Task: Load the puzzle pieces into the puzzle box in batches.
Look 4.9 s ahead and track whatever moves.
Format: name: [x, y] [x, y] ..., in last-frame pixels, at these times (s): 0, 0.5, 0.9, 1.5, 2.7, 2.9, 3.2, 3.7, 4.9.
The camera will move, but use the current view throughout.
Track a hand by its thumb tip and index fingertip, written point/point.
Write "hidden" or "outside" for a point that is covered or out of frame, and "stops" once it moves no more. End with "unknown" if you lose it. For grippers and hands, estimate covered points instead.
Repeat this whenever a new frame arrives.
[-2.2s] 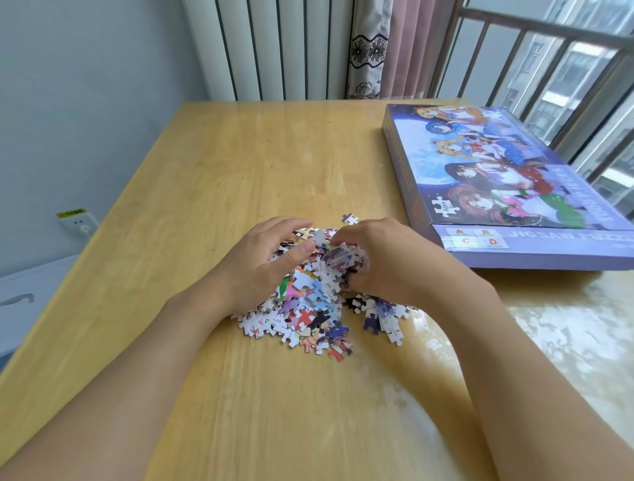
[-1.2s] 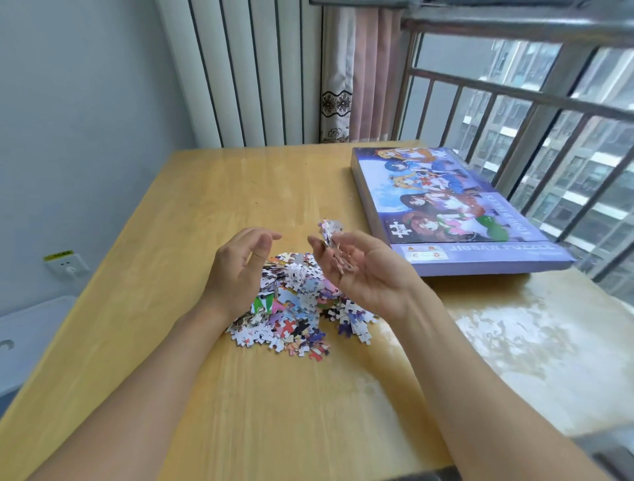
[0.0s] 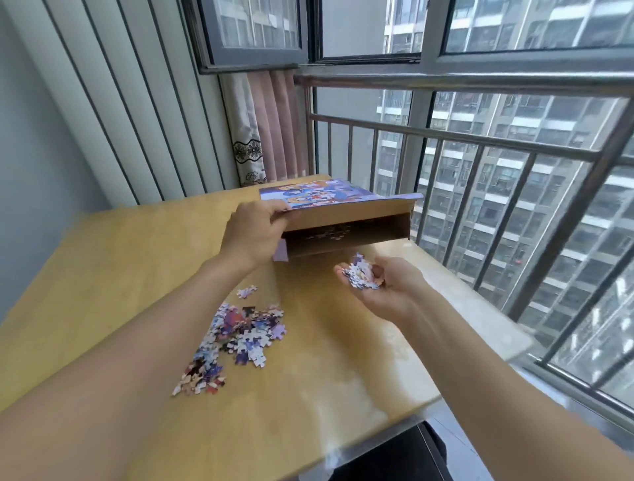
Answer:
purple puzzle box: [337, 210] [344, 183] [340, 169] [320, 135] [339, 225] stops
pile of puzzle pieces: [230, 342] [230, 342] [230, 342] [230, 342] [230, 342] [230, 342] [208, 345] [204, 341] [207, 356]
handful of puzzle pieces: [361, 274] [347, 188] hidden hidden hidden hidden hidden hidden hidden
left hand: [295, 211]/[294, 217] [294, 155]/[290, 174] [282, 136]/[280, 154] [261, 114]/[247, 94] [236, 249]/[240, 243] [171, 277]/[172, 275] [173, 312]/[168, 296] [170, 310]/[169, 287] [186, 339]/[179, 290]
right hand: [368, 262]/[352, 262] [390, 149]/[356, 160] [362, 136]/[348, 159] [341, 124]/[337, 127] [247, 276]/[230, 263] [223, 271]/[241, 261] [184, 309]/[198, 308] [183, 344]/[219, 295] [195, 349]/[186, 304]

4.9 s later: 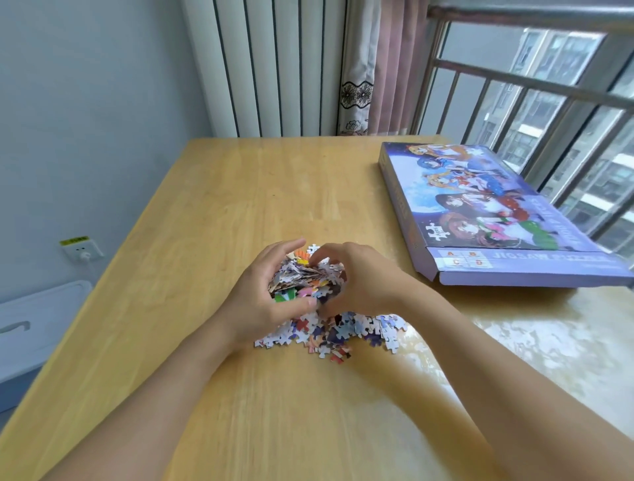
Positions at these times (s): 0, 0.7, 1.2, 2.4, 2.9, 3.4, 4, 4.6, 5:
purple puzzle box: [480, 206] [480, 206] [480, 206] [480, 206] [474, 206] [510, 186] [535, 138] [527, 118] [520, 105]
pile of puzzle pieces: [322, 319] [344, 317] stops
handful of puzzle pieces: [305, 278] [318, 275] [307, 283] [416, 330] [532, 354] outside [627, 148] [600, 115] [547, 197]
left hand: [318, 301]/[311, 243] [327, 288]/[315, 243] [333, 299]/[286, 217] [375, 233]/[377, 201] [429, 268]/[457, 233] [484, 159]/[477, 169] [512, 92]/[498, 122] [498, 51]/[489, 76] [477, 37]/[468, 49]
right hand: [318, 312]/[310, 259] [301, 257]/[323, 261] [288, 277]/[300, 270] [389, 294]/[393, 289] [476, 318]/[469, 311] [543, 238]/[536, 240] [567, 153]/[546, 138] [515, 151]/[517, 141] [544, 124]/[542, 136]

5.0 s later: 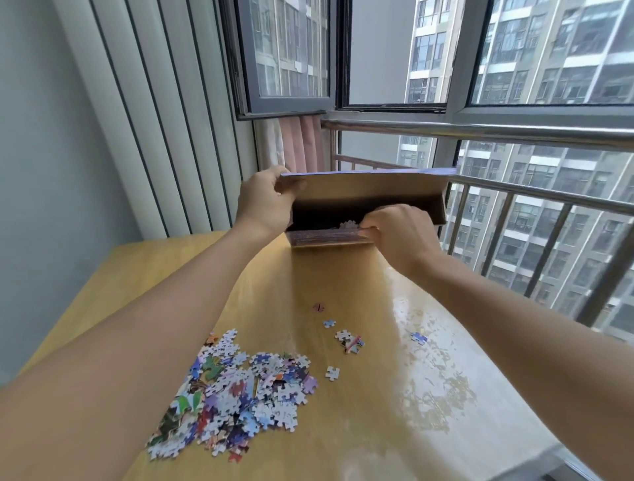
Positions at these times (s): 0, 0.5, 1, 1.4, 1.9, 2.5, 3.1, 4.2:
purple puzzle box: [365, 204] [364, 254] [357, 262] [356, 273] stops
pile of puzzle pieces: [234, 395] [234, 395] [237, 406] [249, 401] [229, 403] [225, 395] [223, 398] [230, 397]
handful of puzzle pieces: hidden hidden hidden hidden hidden hidden [204, 389] [229, 373]
left hand: [302, 178]/[298, 186] [311, 247]/[310, 244] [301, 268]/[305, 271] [306, 300]/[311, 300] [254, 340]/[242, 328] [214, 361]/[211, 347] [178, 350]/[191, 341] [176, 350]/[188, 346]
right hand: [367, 224]/[369, 231] [338, 349]/[356, 333] [243, 366]/[264, 353] [260, 423]/[282, 362] [247, 443]/[265, 351] [223, 403]/[252, 380] [243, 425]/[223, 339] [245, 346]/[246, 352]

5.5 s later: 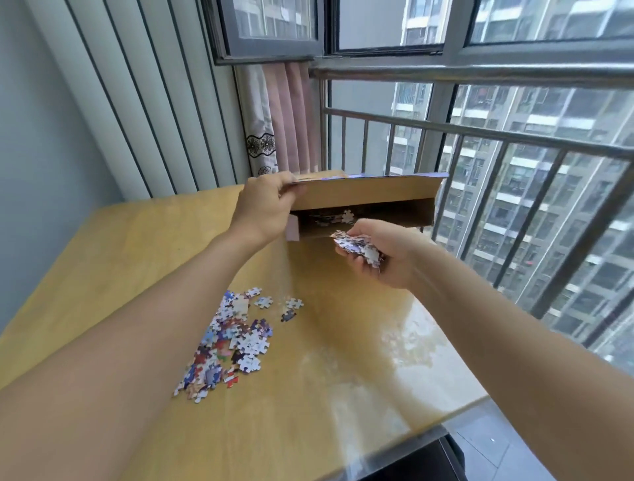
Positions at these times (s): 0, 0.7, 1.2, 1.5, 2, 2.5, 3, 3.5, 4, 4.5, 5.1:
purple puzzle box: [362, 203] [363, 178] [359, 170] [360, 171] [330, 123] [337, 176] [350, 210] [348, 219] [348, 226] stops
pile of puzzle pieces: [228, 345] [228, 345] [228, 345] [228, 345] [228, 345] [228, 345] [228, 345] [228, 345] [223, 340] [226, 339] [212, 347]
handful of puzzle pieces: [359, 248] [344, 193] [322, 190] [300, 187] [300, 187] [300, 187] [300, 187] hidden hidden hidden hidden
left hand: [304, 184]/[305, 193] [308, 156]/[307, 174] [297, 143]/[296, 161] [297, 144]/[298, 159] [256, 83]/[228, 57] [244, 171]/[254, 168] [286, 197]/[287, 216] [294, 229]/[296, 232] [288, 266]/[289, 258] [186, 281]/[200, 272] [172, 276]/[192, 274]
right hand: [348, 238]/[340, 246] [362, 184]/[354, 188] [350, 189]/[347, 178] [334, 209]/[337, 203] [319, 107]/[315, 109] [317, 214]/[314, 204] [307, 294]/[333, 272] [312, 307]/[306, 301] [235, 324]/[238, 296] [195, 283]/[209, 266] [179, 353]/[218, 287]

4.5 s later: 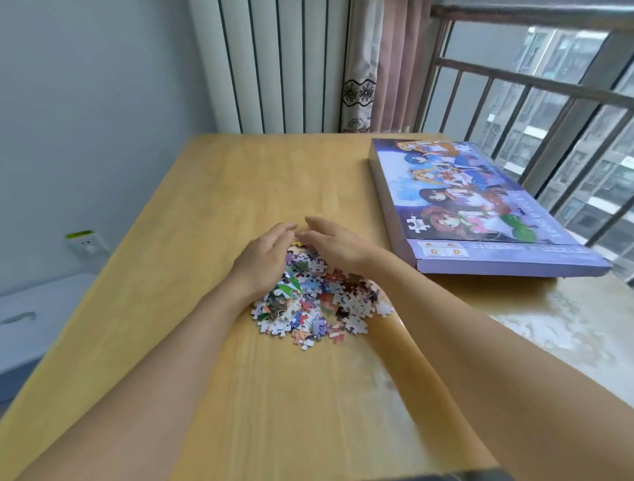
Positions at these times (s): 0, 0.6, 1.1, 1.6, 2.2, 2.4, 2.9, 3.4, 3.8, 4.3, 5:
purple puzzle box: [466, 201] [466, 201] [466, 201] [466, 201] [466, 201] [466, 201] [466, 201] [466, 201] [466, 201] [466, 201] [453, 204]
pile of puzzle pieces: [313, 296] [302, 299] [306, 305] [301, 307] [318, 307] stops
handful of puzzle pieces: hidden hidden [294, 279] [292, 285] [297, 285] [290, 281] [307, 253] [315, 247] [318, 249] [363, 277] [412, 296]
left hand: [290, 228]/[300, 222] [276, 220]/[296, 222] [267, 212]/[288, 214] [271, 208]/[291, 214] [281, 257]/[272, 262] [276, 233]/[278, 250] [295, 249]/[299, 236] [307, 233]/[303, 216] [329, 242]/[318, 220] [315, 225]/[338, 207] [398, 254]/[421, 236]
right hand: [297, 232]/[307, 218] [284, 301]/[316, 242] [281, 293]/[295, 244] [279, 298]/[293, 263] [290, 303]/[295, 274] [296, 291]/[293, 267] [311, 244]/[308, 243] [313, 226]/[300, 236] [318, 236]/[308, 240] [363, 269]/[354, 265] [414, 289]/[395, 283]

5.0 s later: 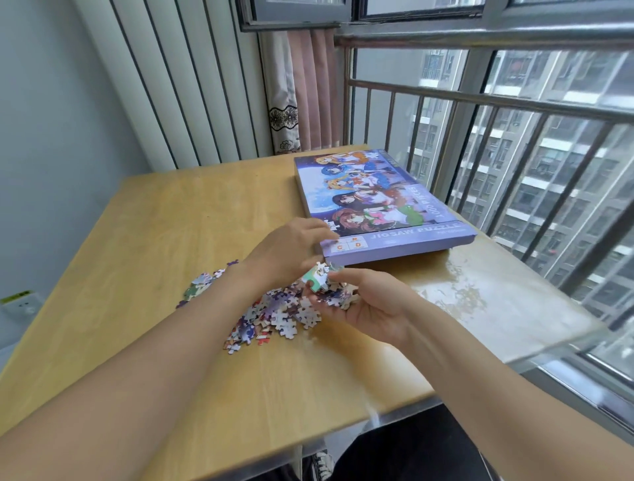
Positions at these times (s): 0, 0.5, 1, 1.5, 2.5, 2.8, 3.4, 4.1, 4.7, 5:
purple puzzle box: [369, 203] [391, 171] [392, 146] [380, 135] [377, 157] [375, 183] [375, 204] stops
pile of puzzle pieces: [267, 312] [267, 312] [267, 312] [267, 312] [267, 312] [267, 312] [255, 304] [252, 317] [246, 321] [254, 326]
handful of puzzle pieces: [330, 287] [389, 210] [387, 155] [360, 159] hidden hidden hidden hidden hidden hidden
left hand: [318, 253]/[335, 235] [331, 143]/[327, 161] [331, 103]/[330, 126] [306, 92]/[310, 111] [296, 145]/[302, 140] [328, 164]/[313, 190] [270, 226]/[265, 213] [206, 253]/[226, 246] [213, 257]/[212, 251] [223, 267]/[230, 268]
right hand: [324, 279]/[313, 277] [387, 201]/[379, 207] [397, 139]/[379, 137] [393, 110]/[386, 125] [376, 170]/[377, 179] [375, 215]/[366, 209] [278, 337]/[303, 265] [218, 318]/[232, 251] [231, 342]/[218, 278] [243, 306]/[234, 282]

